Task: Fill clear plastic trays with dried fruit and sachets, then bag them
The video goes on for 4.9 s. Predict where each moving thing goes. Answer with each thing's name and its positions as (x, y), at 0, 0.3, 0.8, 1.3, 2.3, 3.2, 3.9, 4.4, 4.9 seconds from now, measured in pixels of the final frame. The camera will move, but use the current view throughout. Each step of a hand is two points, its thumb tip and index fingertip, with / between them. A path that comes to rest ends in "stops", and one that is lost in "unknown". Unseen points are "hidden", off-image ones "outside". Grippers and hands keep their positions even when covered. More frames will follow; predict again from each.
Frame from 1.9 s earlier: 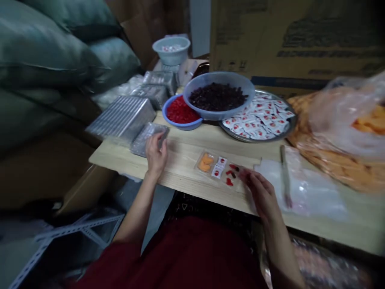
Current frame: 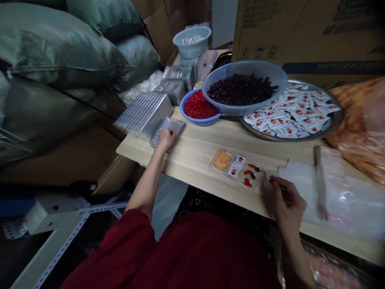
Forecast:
filled clear plastic tray: (236, 168) (236, 168) (236, 168) (236, 168) (234, 172) (238, 190) (227, 170) (233, 168) (235, 167)
clear plastic lid: hidden hidden (163, 127) (223, 162) (235, 172) (238, 189) (227, 169) (234, 167) (235, 167)
clear plastic bag: hidden hidden hidden hidden hidden hidden (294, 185) (289, 179) (289, 178)
left hand: (176, 133)/(175, 135) (176, 134)/(176, 136) (166, 126)/(166, 128) (228, 179)/(225, 180) (216, 165)/(215, 158) (228, 188)/(229, 183) (217, 172)/(218, 167) (223, 171)/(223, 165) (224, 170)/(225, 163)
right hand: (275, 184)/(273, 179) (271, 183)/(269, 177) (260, 182)/(258, 177) (253, 178)/(257, 167) (253, 175)/(258, 164) (261, 190)/(263, 178) (281, 192)/(278, 200) (273, 185)/(278, 196) (272, 186)/(275, 194)

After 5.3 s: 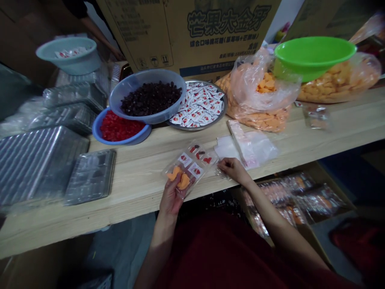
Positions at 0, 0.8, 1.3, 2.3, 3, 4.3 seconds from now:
filled clear plastic tray: (189, 166) (202, 177) (210, 175) (227, 163) (227, 164) (368, 272)
clear plastic lid: (189, 165) (202, 176) (210, 174) (227, 162) (226, 164) (367, 272)
clear plastic bag: (225, 163) (221, 161) (223, 166) (227, 163) (225, 164) (367, 272)
left hand: (181, 174)/(179, 169) (197, 184)/(194, 178) (206, 179)/(203, 175) (207, 163)/(216, 163) (206, 169)/(208, 172) (215, 172)/(210, 170)
right hand: (218, 165)/(222, 171) (221, 163)/(219, 161) (220, 167)/(218, 170) (214, 182)/(210, 185) (206, 191)/(204, 181) outside/(377, 266)

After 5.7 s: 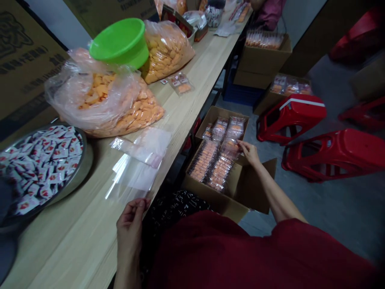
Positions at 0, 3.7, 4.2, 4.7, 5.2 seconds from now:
right hand: (238, 144)/(235, 143) (111, 239)/(110, 229) unknown

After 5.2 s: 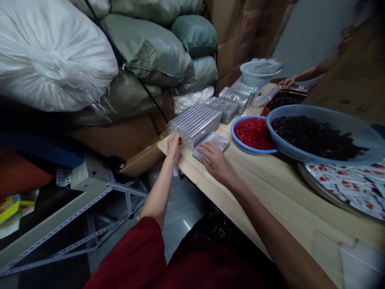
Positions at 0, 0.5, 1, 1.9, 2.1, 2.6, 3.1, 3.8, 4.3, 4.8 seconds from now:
clear compartment tray: (182, 138) (204, 152) (304, 216) (293, 226) (292, 226) (287, 219) (277, 210) (309, 232) (304, 230) (293, 222)
left hand: (180, 134)/(180, 138) (207, 172)/(209, 171) (272, 194)/(267, 191) (266, 209)/(270, 195) (271, 208)/(273, 194) (266, 200)/(266, 187) (262, 190)/(250, 187) (317, 223)/(308, 219) (312, 220)/(306, 217) (298, 212)/(292, 209)
right hand: (202, 157)/(196, 151) (229, 164)/(229, 156) (332, 247)/(333, 235) (289, 239)/(303, 223) (283, 238)/(296, 221) (299, 243)/(325, 231) (323, 257)/(329, 243) (318, 232)/(312, 220) (316, 230)/(308, 218) (314, 229)/(318, 218)

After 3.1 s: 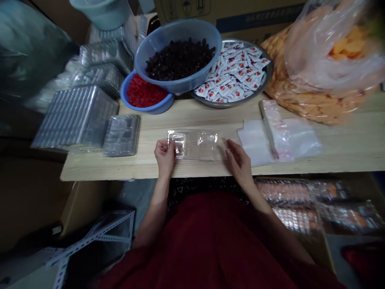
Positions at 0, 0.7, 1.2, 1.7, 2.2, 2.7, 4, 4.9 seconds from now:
clear compartment tray: (195, 145) (209, 146) (207, 147) (201, 147) (211, 148) (213, 146) (202, 143) (203, 143)
clear compartment tray: hidden hidden hidden hidden hidden (208, 140) (99, 108) (104, 111)
left hand: (175, 141)/(169, 145) (193, 142)/(193, 143) (190, 143)/(192, 142) (183, 143)/(184, 143) (207, 155)/(207, 155) (199, 153)/(198, 153) (81, 117)/(80, 114) (127, 63)/(122, 61)
right hand: (225, 152)/(226, 140) (218, 139)/(217, 133) (216, 139)/(214, 133) (215, 139)/(219, 128) (204, 152)/(230, 115) (214, 154)/(228, 126) (192, 160)/(192, 144) (206, 159)/(200, 152)

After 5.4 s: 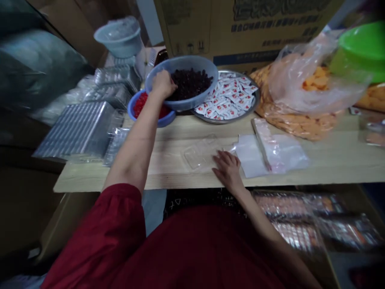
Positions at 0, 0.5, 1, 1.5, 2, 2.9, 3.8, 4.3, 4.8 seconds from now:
clear compartment tray: (203, 154) (207, 160) (198, 156) stops
red dried fruit piece: (173, 114) (208, 141) (207, 150) stops
dark dried fruit piece: (176, 86) (213, 141) (211, 150) stops
red dried fruit piece: hidden hidden hidden hidden (131, 88) (172, 77) (192, 98) (212, 152) (207, 157)
dark dried fruit piece: hidden hidden hidden hidden hidden (174, 75) (195, 98) (216, 153) (210, 158)
left hand: (173, 75)/(170, 82) (212, 142)/(212, 142) (162, 84)/(162, 81) (154, 108)/(149, 106) (137, 87)/(137, 87) (178, 73)/(174, 77) (195, 101)/(195, 99) (213, 152)/(215, 152) unknown
right hand: (215, 167)/(212, 157) (211, 171)/(207, 165) (214, 170)/(210, 165) (222, 166)/(218, 162) (221, 167)/(218, 162) (222, 167)/(219, 162) (233, 152)/(228, 148) (222, 160)/(217, 155) (211, 161)/(208, 157)

